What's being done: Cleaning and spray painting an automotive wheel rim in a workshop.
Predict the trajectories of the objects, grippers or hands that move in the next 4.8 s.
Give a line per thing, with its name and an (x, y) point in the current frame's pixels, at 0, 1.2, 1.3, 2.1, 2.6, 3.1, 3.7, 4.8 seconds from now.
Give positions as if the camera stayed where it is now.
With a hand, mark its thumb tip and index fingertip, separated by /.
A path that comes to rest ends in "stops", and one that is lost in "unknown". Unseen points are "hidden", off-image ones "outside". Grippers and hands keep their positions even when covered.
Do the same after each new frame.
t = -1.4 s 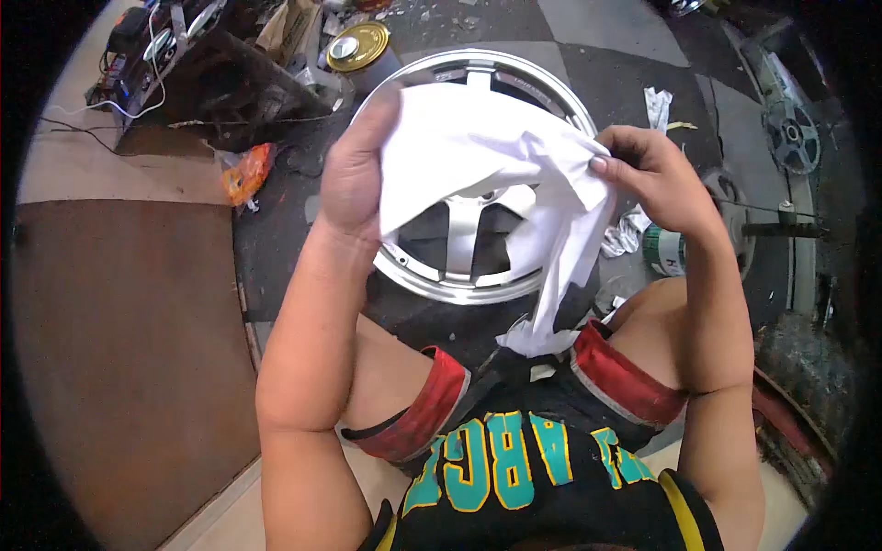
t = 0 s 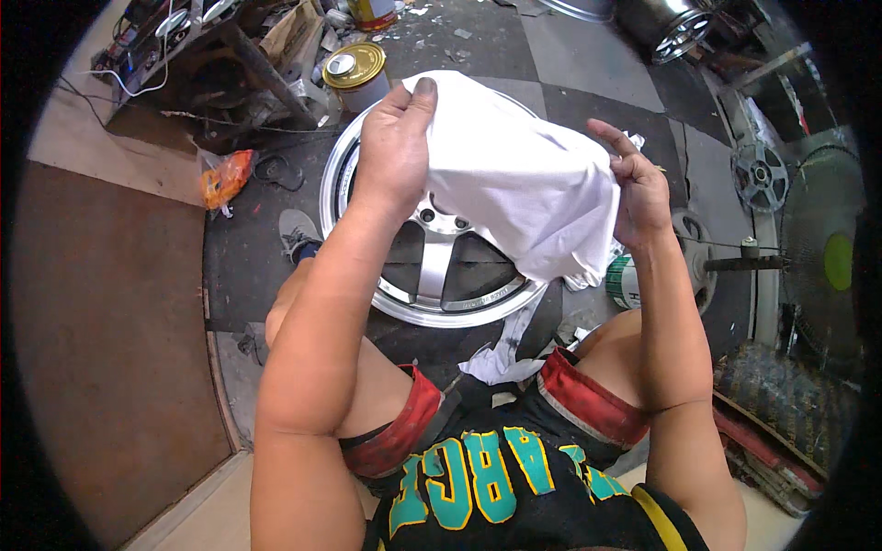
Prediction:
white cloth: (517, 176) (437, 127) (437, 132) (427, 136) (519, 162) (559, 197) (526, 222) (520, 184)
left hand: (428, 78)/(456, 91) (242, 81)/(252, 64) (234, 83)/(244, 64) (175, 125)/(195, 98) (480, 137)/(472, 116) (569, 268)/(572, 192) (507, 155)/(518, 150) (446, 108)/(455, 106)
right hand: (613, 165)/(586, 125) (677, 154)/(667, 131) (680, 156)/(668, 133) (678, 142)/(660, 149) (597, 148)/(571, 146) (574, 212)/(560, 182) (537, 235)/(522, 221) (607, 147)/(587, 147)

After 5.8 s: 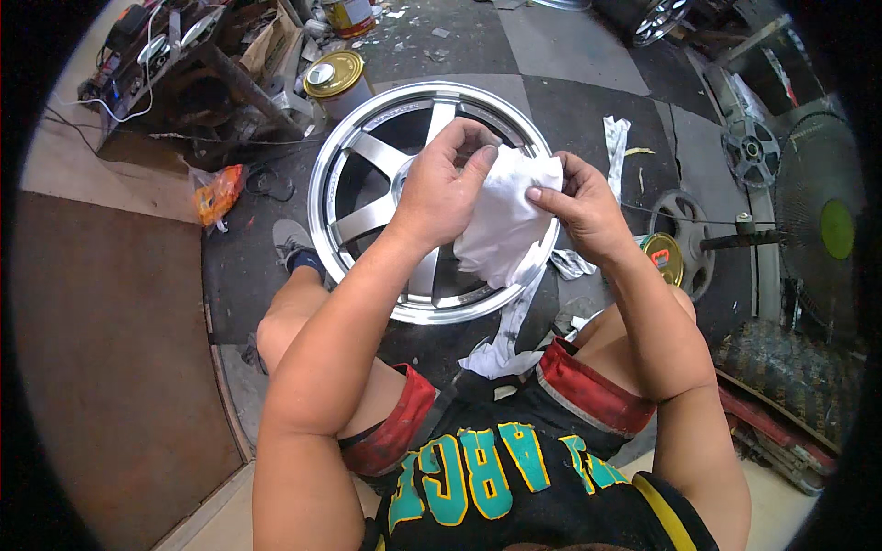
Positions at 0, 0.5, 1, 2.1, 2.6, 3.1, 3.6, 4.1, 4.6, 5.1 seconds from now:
white cloth: (507, 214) (504, 221) (508, 219) (512, 199) (498, 232) (554, 198) (581, 196) (585, 213) (662, 243) (780, 385)
left hand: (498, 156)/(496, 143) (507, 173)/(506, 169) (506, 179)/(501, 171) (501, 166)/(498, 153) (525, 172)/(514, 152) (497, 213)/(507, 189) (490, 145)/(500, 134) (552, 179)/(538, 158) (658, 206)/(619, 196) outside
right hand: (530, 192)/(529, 169) (524, 203)/(533, 181) (528, 198)/(539, 179) (578, 141)/(574, 141) (526, 184)/(522, 172) (649, 134)/(642, 117) (694, 135)/(690, 119) (645, 154)/(624, 136) (723, 169)/(709, 151) (814, 290)/(817, 243)

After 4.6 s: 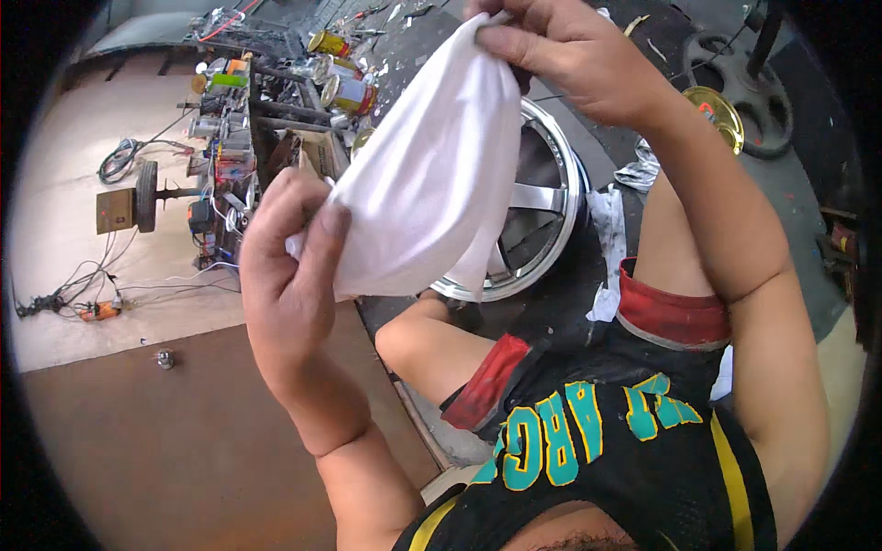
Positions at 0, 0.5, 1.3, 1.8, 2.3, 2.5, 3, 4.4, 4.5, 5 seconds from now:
white cloth: (430, 172) (453, 242) (442, 220) (428, 195) (416, 167) (435, 178) (478, 162) (571, 234) (559, 241) (573, 218)
left hand: (335, 202)/(335, 207) (332, 438)/(313, 407) (381, 203)/(390, 181) (445, 175)/(441, 151) (452, 179)/(441, 131) (448, 194)/(439, 161) (482, 207)/(434, 138) (301, 238)/(310, 225) (289, 263)/(302, 243) (314, 250)/(313, 237)
right hand: (473, 38)/(461, 37) (518, 35)/(444, 12) (421, 100)/(441, 116) (454, 179)/(461, 167) (423, 89)/(412, 66) (449, 115)/(425, 73) (450, 123)/(434, 112) (594, 252)/(573, 258) (584, 263)/(556, 269) (596, 243)/(574, 251)

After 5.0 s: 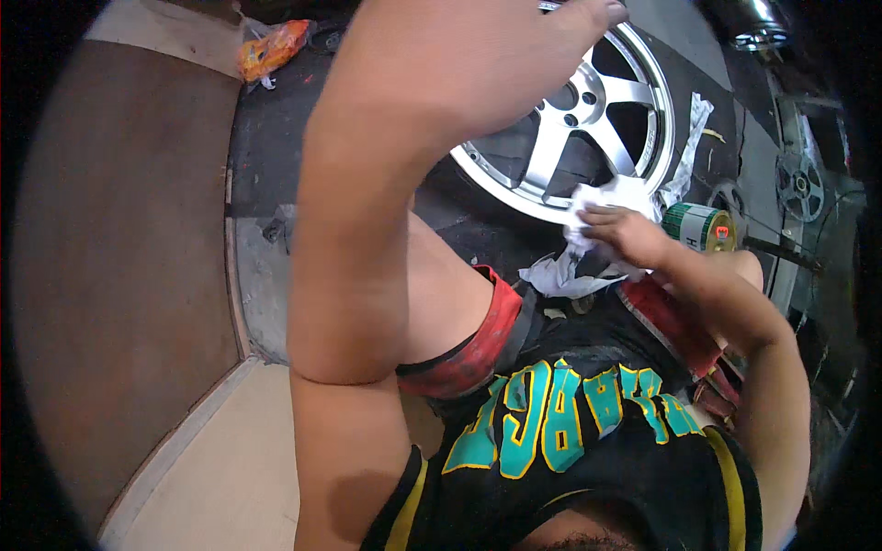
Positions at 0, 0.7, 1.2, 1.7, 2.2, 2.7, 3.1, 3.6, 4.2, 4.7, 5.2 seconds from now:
white cloth: (606, 209) (445, 135) (448, 145) (484, 187) (638, 229) (539, 242) (673, 200) (683, 149) (617, 182) (406, 79) (406, 122)
left hand: (637, 9)/outside outside (663, 0)/outside (704, 55)/(671, 34) (702, 56)/(669, 38) (703, 78)/(678, 56) (678, 53)/(653, 36) (687, 48)/(656, 29) (626, 126)/(608, 103) (394, 71)/(395, 63) (403, 105)/(374, 103)
right hand: (605, 244)/(580, 231) (434, 140)/(429, 119) (428, 134)/(419, 110) (470, 188)/(465, 175) (633, 226)/(628, 204) (546, 236)/(549, 229) (673, 189)/(655, 166) (682, 137)/(673, 126) (640, 162)/(641, 143) (782, 222)/(774, 178) (788, 259)/(779, 210)

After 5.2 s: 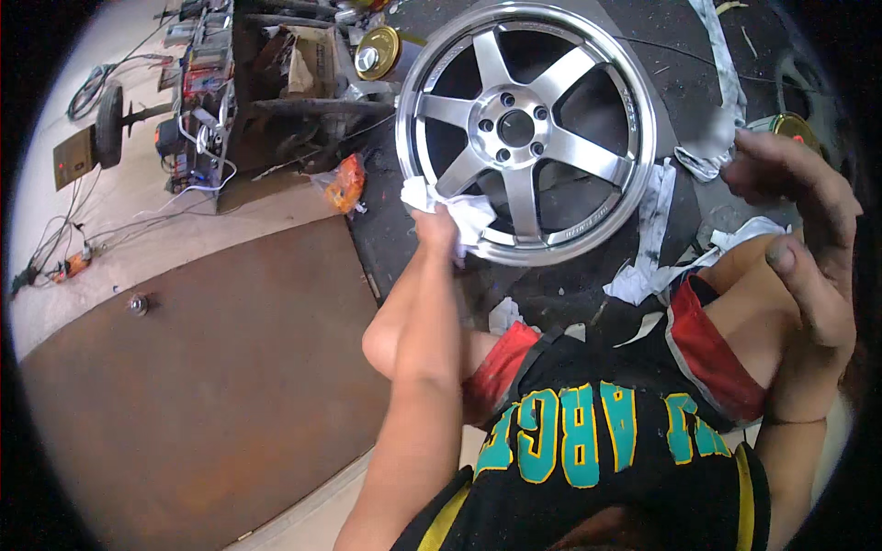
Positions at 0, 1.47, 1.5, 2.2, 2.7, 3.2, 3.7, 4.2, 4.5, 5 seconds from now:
white cloth: (452, 214) (464, 226) (459, 222) (420, 148) (495, 240) (501, 246) (450, 215) (429, 139) (445, 206) (455, 221)
silver six-spoke wheel rim: (518, 131) (518, 131) (518, 131) (518, 131) (535, 141) (541, 145) stops
left hand: (439, 205)/(423, 212) (448, 217)/(447, 215) (446, 215)/(446, 214) (415, 145)/(403, 158) (490, 233)/(484, 230) (481, 235)/(473, 232) (442, 196)/(428, 196) (423, 117)/(414, 118) (426, 183)/(420, 199) (430, 196)/(435, 214)
right hand: (773, 251)/(758, 141) (732, 259)/(718, 171) (730, 243)/(717, 160) (648, 202)/(667, 197) (646, 69)/(651, 78) (675, 248)/(644, 163) (738, 236)/(720, 138) (668, 201)/(648, 140) (667, 230)/(654, 178) (705, 277)/(683, 199)

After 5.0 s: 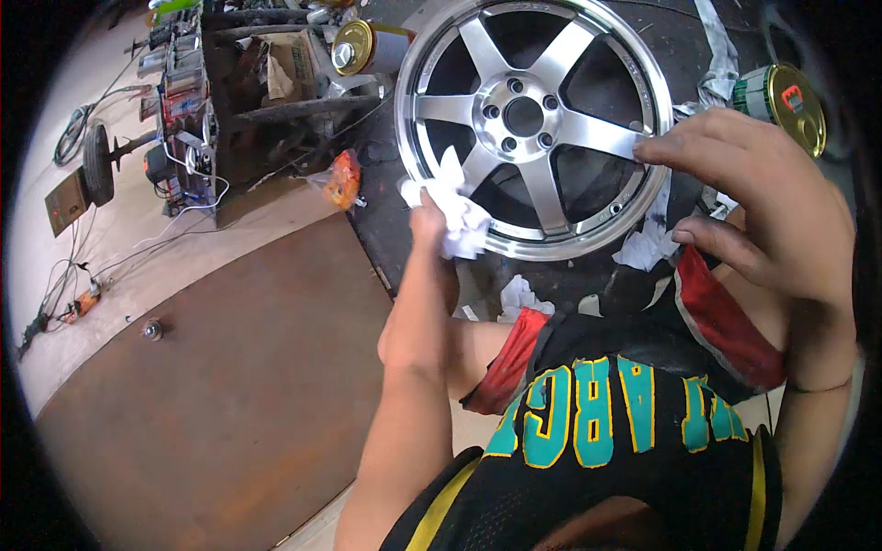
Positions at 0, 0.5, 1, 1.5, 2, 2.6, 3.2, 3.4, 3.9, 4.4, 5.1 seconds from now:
white cloth: (452, 207) (422, 112) (436, 166) (513, 232) (450, 194) (437, 126) (507, 222) (538, 242) (433, 154) (516, 6) (626, 287)
silver six-spoke wheel rim: (525, 120) (525, 120) (520, 126) (539, 135) (539, 135) (542, 133) (543, 126) stops
left hand: (424, 185)/(432, 202) (404, 83)/(401, 101) (416, 154)/(426, 171) (492, 221)/(493, 225) (440, 173)/(427, 175) (431, 110)/(407, 109) (493, 219)/(503, 226) (504, 231)/(510, 242) (412, 123)/(412, 142) outside (629, 298)/(636, 282)
right hand: (700, 230)/(662, 148) (654, 117)/(644, 52) (631, 156)/(648, 143) (600, 11)/outside (650, 77)/outside (650, 67)/(674, 21) (639, 51)/(667, 44) outside unknown

